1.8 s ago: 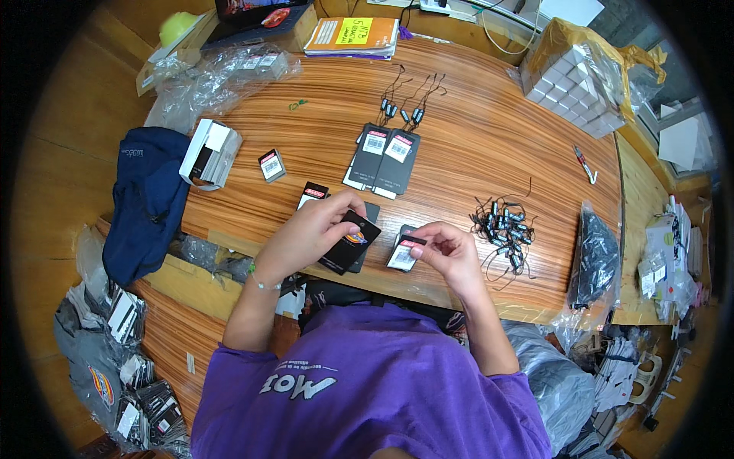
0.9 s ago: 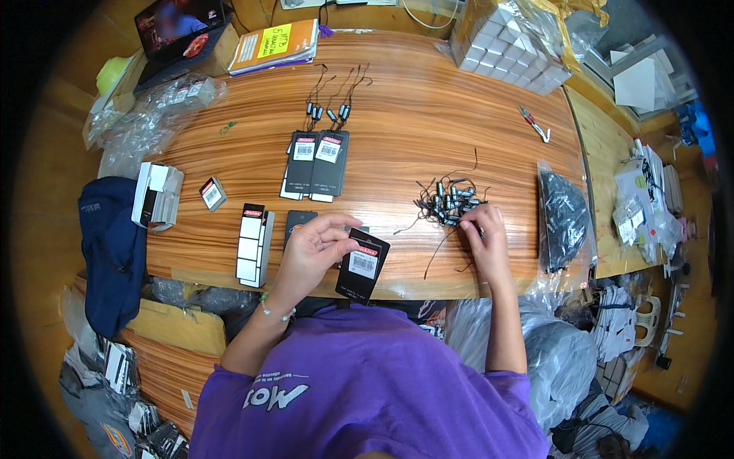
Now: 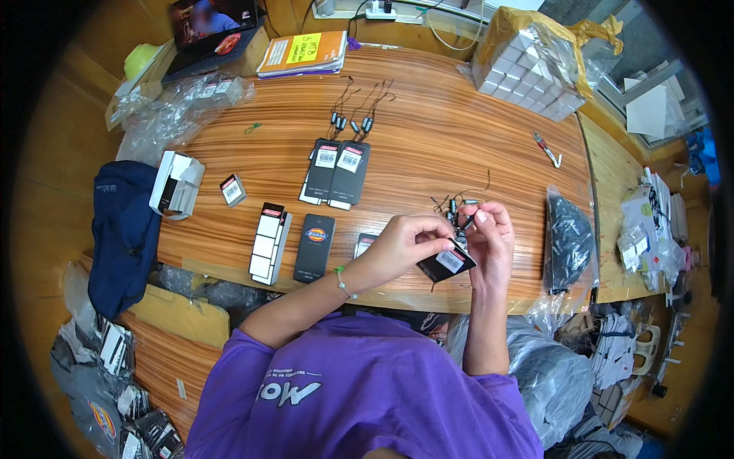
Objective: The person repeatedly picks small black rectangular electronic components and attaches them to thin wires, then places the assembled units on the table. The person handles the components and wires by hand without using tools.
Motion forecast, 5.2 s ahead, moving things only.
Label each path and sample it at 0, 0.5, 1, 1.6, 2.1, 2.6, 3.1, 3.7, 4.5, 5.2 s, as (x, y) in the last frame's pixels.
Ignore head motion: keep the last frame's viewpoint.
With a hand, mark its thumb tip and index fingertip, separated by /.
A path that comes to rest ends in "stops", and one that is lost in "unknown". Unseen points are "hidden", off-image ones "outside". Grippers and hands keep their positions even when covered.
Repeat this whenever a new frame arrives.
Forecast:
black logo hang tag: (445, 262) (435, 261) (419, 219) (409, 223) (412, 220) (419, 218) (416, 223) (409, 206) (434, 225) (430, 229)
small barcode tag: (450, 259) (439, 260) (420, 213) (416, 214) hidden hidden hidden hidden hidden hidden
black string with plastic seal: (467, 223) (477, 216) (449, 215) (428, 233) (418, 242) (418, 241) (412, 238) (434, 221) (448, 206) (444, 210)
left hand: (452, 244)/(450, 242) (439, 244)/(440, 241) (415, 207)/(415, 193) (413, 209)/(413, 200) (418, 215)/(418, 204) (417, 221)/(418, 208) (415, 224)/(418, 211) (415, 232)/(418, 224) (274, 235)/(272, 197) (273, 236)/(266, 201)
right hand: (479, 215)/(482, 206) (519, 194)/(524, 187) (451, 219)/(461, 208) (427, 216)/(439, 206) (430, 216)/(443, 206) (432, 216)/(444, 207) (426, 215)/(430, 203) (450, 203)/(447, 202) (472, 196)/(473, 183) (457, 202)/(459, 186)

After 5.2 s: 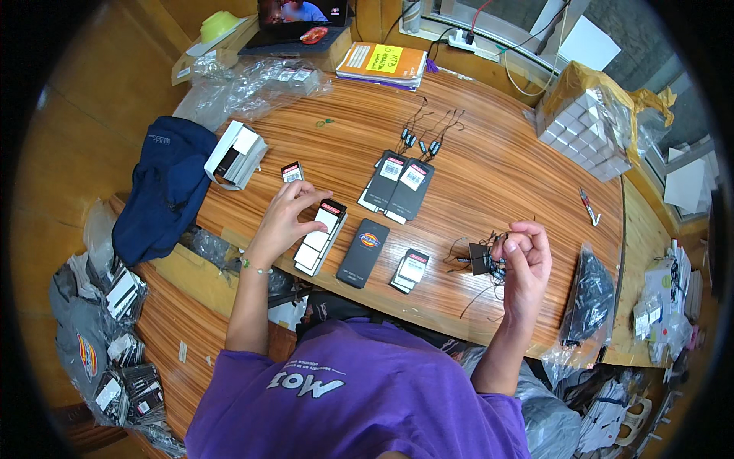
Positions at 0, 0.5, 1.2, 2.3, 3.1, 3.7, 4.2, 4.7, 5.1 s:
black logo hang tag: (479, 258) (472, 261) (465, 256) (463, 256) hidden hidden (440, 264) (454, 246) (458, 239)
black string with plastic seal: (495, 244) (468, 247) hidden (493, 241) (480, 249) (459, 210) (463, 216) stops
long white label tag: (319, 235) (391, 236) (464, 238) (485, 206) (477, 224) (480, 197) (468, 230) hidden hidden
left hand: (325, 231)/(327, 197) (396, 224)/(398, 202) (456, 245)/(463, 232) (460, 224)/(470, 222) (473, 254)/(475, 239) (450, 216)/(461, 201) (452, 222)/(463, 206) stops
right hand: (509, 239)/(513, 225) (478, 242)/(491, 222) (474, 239)/(487, 221) (538, 223)/(531, 218) (544, 221)/(543, 219) (519, 228)/(522, 222) (488, 229)/(499, 217) stops

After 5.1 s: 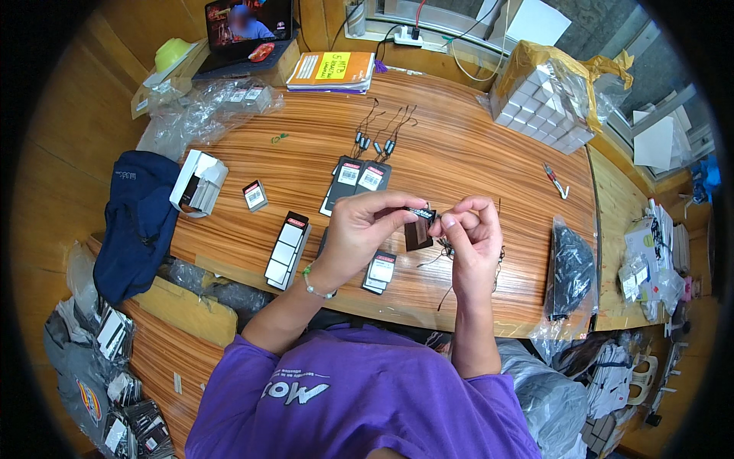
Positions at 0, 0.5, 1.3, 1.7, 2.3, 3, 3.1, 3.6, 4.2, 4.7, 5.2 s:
black logo hang tag: (417, 233) (417, 238) (411, 241) (407, 253) (419, 251) (411, 260) (413, 259) (422, 235) (406, 262) (397, 265) (379, 245)
small barcode tag: hidden hidden hidden hidden (420, 247) (412, 256) (413, 254) (430, 233) (417, 244) (409, 248) (371, 200)
black string with plastic seal: (423, 213) (425, 215) (426, 222) (424, 235) (424, 223) (426, 236) (426, 236) (451, 199) (466, 190) (455, 198) (447, 185)
long white label tag: hidden hidden hidden hidden hidden hidden hidden hidden (404, 298) (389, 291) (350, 237)
left hand: (411, 218)/(420, 203) (411, 217)/(423, 205) (410, 221)/(423, 212) (413, 231)/(424, 226) (408, 221)/(421, 211) (414, 234)/(425, 226) (414, 234)/(425, 227) (432, 241)/(422, 205) (424, 232)/(432, 212) (433, 269)/(436, 228) (404, 244)/(414, 203)
right hand: (445, 219)/(455, 209) (444, 218)/(454, 209) (439, 224)/(451, 215) (430, 239)/(440, 227) (437, 232)/(433, 226) (430, 237)/(426, 233) (431, 237)/(427, 232) (453, 207)/(440, 208) (461, 197)/(451, 190) (444, 207)/(437, 200) (470, 160)/(448, 158)

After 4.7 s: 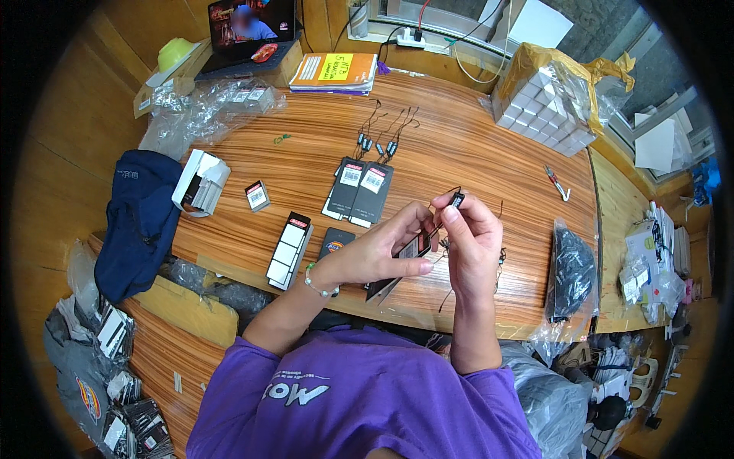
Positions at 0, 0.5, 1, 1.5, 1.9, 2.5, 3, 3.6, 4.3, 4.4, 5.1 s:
black logo hang tag: (398, 266) (381, 246) (337, 183) (345, 193) (343, 190) stops
small barcode tag: (411, 249) (372, 201) (344, 166) (347, 176) stops
black string with plastic seal: (456, 200) (449, 186) (378, 123) (367, 136) (365, 143) stops
long white label tag: (390, 291) (352, 238) (325, 201) (338, 208) (335, 205) hidden hidden hidden hidden hidden hidden
black logo hang tag: (333, 252) (333, 252) (333, 252) (333, 252) (333, 252) (333, 252) (326, 255) (368, 276) (414, 264) (426, 253) (412, 251)
small barcode tag: (383, 270) (383, 270) (383, 270) (383, 270) (383, 270) (383, 270) (383, 264) (373, 274) (414, 270) (428, 259) (416, 251)
black string with plastic seal: hidden hidden hidden hidden hidden hidden hidden hidden (477, 238) (463, 236) (428, 228)
left hand: (435, 270)/(437, 229) (405, 245)/(415, 205) (352, 152)/(361, 145) (351, 168)/(355, 158) (341, 171)/(340, 156) (334, 265)/(336, 227) (335, 263)/(336, 228) (365, 276)/(372, 254) (407, 266)/(412, 261) (423, 258)/(427, 254) (413, 246)/(419, 240)
right hand: (445, 209)/(439, 202) (472, 162)/(450, 159) (409, 70)/(388, 75) (392, 72)/(380, 76) (385, 96)/(378, 97) (392, 181)/(390, 172) (388, 269)/(394, 251) (381, 272)/(390, 248) (484, 225)/(482, 220) (470, 235)/(468, 227) (501, 237)/(502, 219)

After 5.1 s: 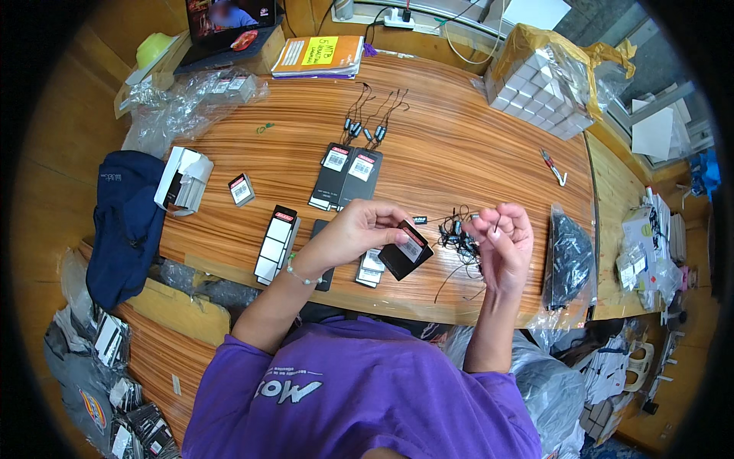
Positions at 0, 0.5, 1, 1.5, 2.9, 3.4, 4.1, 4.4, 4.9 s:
black logo hang tag: (405, 252) (396, 207) (401, 216) (410, 224) (402, 241) (428, 260) (433, 269) (426, 271) (425, 269)
small barcode tag: (409, 244) (398, 204) (402, 213) (413, 227) (410, 237) hidden hidden hidden hidden
black string with plastic seal: (421, 219) (441, 233) (433, 236) (413, 254) (416, 254) (434, 263) (467, 242) (463, 238) (460, 236)
left hand: (405, 237)/(412, 231) (392, 205)/(393, 186) (398, 213)/(401, 195) (399, 234)/(405, 221) (410, 239)/(414, 222) (419, 259)/(432, 258) (283, 230)/(283, 200) (282, 232)/(275, 205) (280, 225)/(278, 206)
right hand: (499, 228)/(500, 209) (444, 212)/(445, 213) (415, 218)/(420, 220) (415, 231)/(414, 234) (426, 222)/(431, 219) (449, 248)/(445, 249) (489, 234)/(486, 235) (483, 232)/(480, 234) (475, 233)/(476, 229)

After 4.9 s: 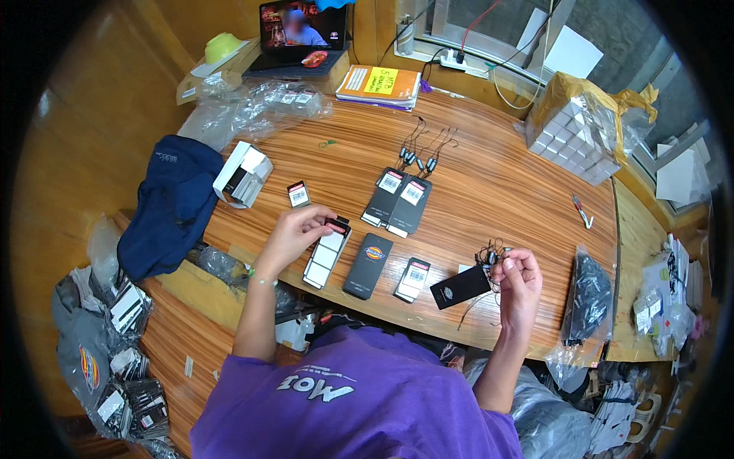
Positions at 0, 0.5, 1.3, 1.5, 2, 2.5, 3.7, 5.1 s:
black logo hang tag: (461, 287) (457, 284) (463, 275) (461, 274) (472, 263) (485, 270) (461, 271) (467, 286)
small barcode tag: hidden hidden hidden hidden hidden (488, 265) (466, 265) (471, 278)
black string with plastic seal: (494, 259) (485, 267) (489, 261) (486, 260) (484, 270) (479, 260) (476, 251) (481, 242)
long white label tag: (327, 249) (463, 254) (478, 255) (488, 246) (485, 261) (468, 264) (471, 290) (446, 280)
left hand: (333, 231)/(334, 214) (456, 251)/(457, 241) (469, 257)/(473, 249) (475, 254)/(478, 248) (469, 261)/(474, 257) (473, 266)/(474, 256) (470, 248)/(476, 242) (475, 242)/(474, 218)
right hand: (508, 258)/(509, 254) (471, 255)/(488, 241) (480, 252)/(497, 237) (490, 245)/(489, 237) (554, 240)/(549, 239) (551, 240)/(547, 238) (484, 257)/(496, 244) (481, 249)/(477, 248)

